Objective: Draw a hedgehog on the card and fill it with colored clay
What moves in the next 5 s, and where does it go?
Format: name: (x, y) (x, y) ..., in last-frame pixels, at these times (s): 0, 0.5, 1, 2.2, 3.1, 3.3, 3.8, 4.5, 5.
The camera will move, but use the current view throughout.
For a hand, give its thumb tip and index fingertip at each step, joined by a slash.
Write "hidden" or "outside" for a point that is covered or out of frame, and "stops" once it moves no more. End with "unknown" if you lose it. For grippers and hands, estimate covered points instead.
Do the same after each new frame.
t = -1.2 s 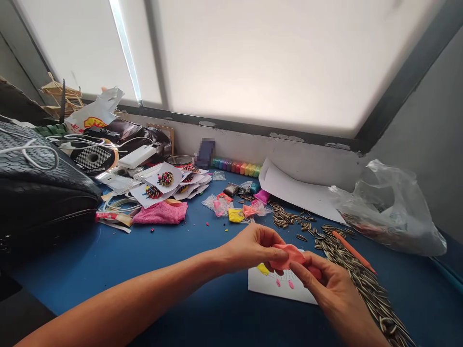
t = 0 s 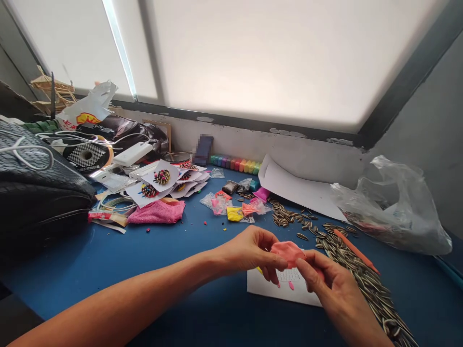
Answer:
flattened salmon-pink clay piece: (288, 254) (286, 257) (284, 262) (296, 257) (303, 260) (302, 259) (309, 263) (303, 252) (293, 263)
left hand: (300, 271)/(284, 265) (301, 268)/(289, 267) (303, 256)/(292, 260) (303, 266)/(294, 256) (305, 264)/(299, 250) (308, 269)/(299, 249) (307, 266)/(299, 267) (261, 235)/(262, 235) (257, 239)/(259, 242)
right hand: (293, 258)/(288, 267) (298, 259)/(291, 254) (298, 263)/(287, 246) (303, 255)/(295, 257) (310, 250)/(300, 262) (301, 255)/(293, 262) (303, 253)/(299, 265) (308, 248)/(305, 261) (294, 250)/(303, 276)

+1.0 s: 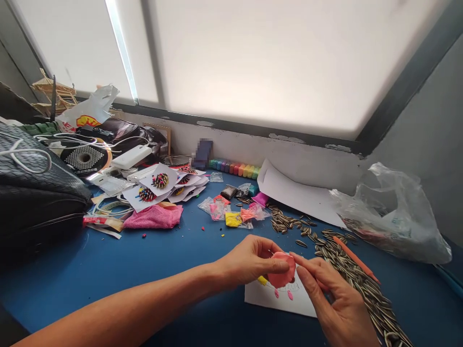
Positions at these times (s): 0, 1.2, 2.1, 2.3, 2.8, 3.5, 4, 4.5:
flattened salmon-pink clay piece: (282, 271) (295, 265) (302, 269) (301, 267) (308, 272) (302, 260) (292, 272) (284, 279)
left hand: (302, 266)/(291, 269) (302, 275)/(293, 264) (304, 273)/(298, 258) (307, 278)/(298, 257) (306, 276)/(297, 276) (259, 242)/(260, 242) (255, 245)/(257, 249) (257, 244)/(258, 248)
right hand: (297, 272)/(286, 253) (302, 263)/(293, 265) (309, 259)/(299, 271) (300, 263)/(292, 271) (302, 261)/(298, 274) (307, 256)/(304, 270) (293, 259)/(302, 286) (285, 263)/(296, 292)

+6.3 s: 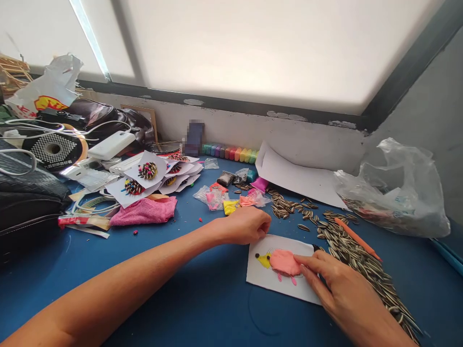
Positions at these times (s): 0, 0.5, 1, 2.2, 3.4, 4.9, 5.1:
left hand: (259, 232)/(261, 236) (276, 237)/(287, 242) (275, 247)/(293, 255) (272, 245)/(294, 259) (270, 246)/(294, 255) (266, 241)/(288, 250) (266, 241)/(287, 251)
right hand: (301, 264)/(290, 266) (301, 262)/(292, 265) (310, 269)/(296, 264) (327, 301)/(299, 269) (288, 297)/(270, 265) (290, 270)/(269, 259) (290, 272)/(272, 261)

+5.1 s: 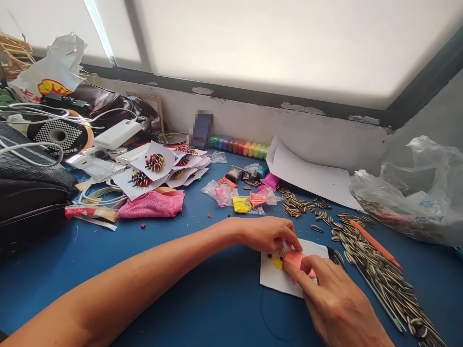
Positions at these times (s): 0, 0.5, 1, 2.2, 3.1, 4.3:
left hand: (278, 242)/(300, 253) (279, 242)/(299, 255) (269, 267)/(302, 250) (270, 269)/(302, 258) (278, 279)/(302, 256) (277, 279)/(304, 254)
right hand: (306, 276)/(285, 264) (306, 274)/(287, 260) (311, 270)/(286, 259) (310, 274)/(287, 259) (311, 295)/(287, 264) (321, 304)/(300, 272)

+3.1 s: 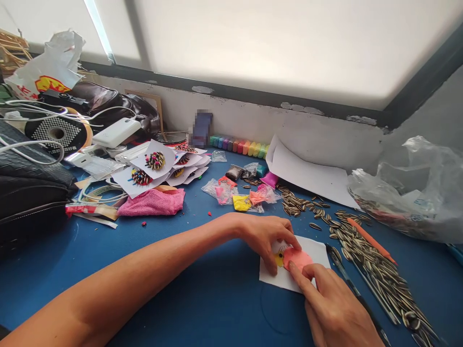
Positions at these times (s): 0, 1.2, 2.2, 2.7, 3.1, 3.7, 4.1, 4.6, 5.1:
right hand: (310, 289)/(286, 260) (319, 299)/(299, 267) (333, 298)/(310, 265) (336, 302)/(310, 270) (324, 285)/(304, 261) (319, 266)/(288, 253) (313, 260)/(287, 251) (327, 272)/(293, 256) (323, 266)/(294, 246)

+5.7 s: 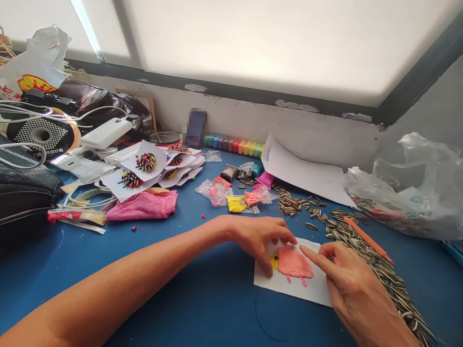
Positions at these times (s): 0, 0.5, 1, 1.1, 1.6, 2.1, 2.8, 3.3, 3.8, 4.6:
left hand: (272, 278)/(296, 246) (272, 278)/(295, 249) (271, 279)/(297, 249) (273, 279)/(297, 250) (281, 283)/(301, 255) (278, 280)/(301, 255) stops
right hand: (327, 266)/(298, 250) (320, 266)/(294, 248) (337, 283)/(299, 256) (339, 290)/(301, 261) (330, 288)/(296, 260) (331, 291)/(296, 263) (310, 273)/(287, 260) (306, 269)/(285, 258) (313, 274)/(286, 255) (311, 286)/(280, 268)

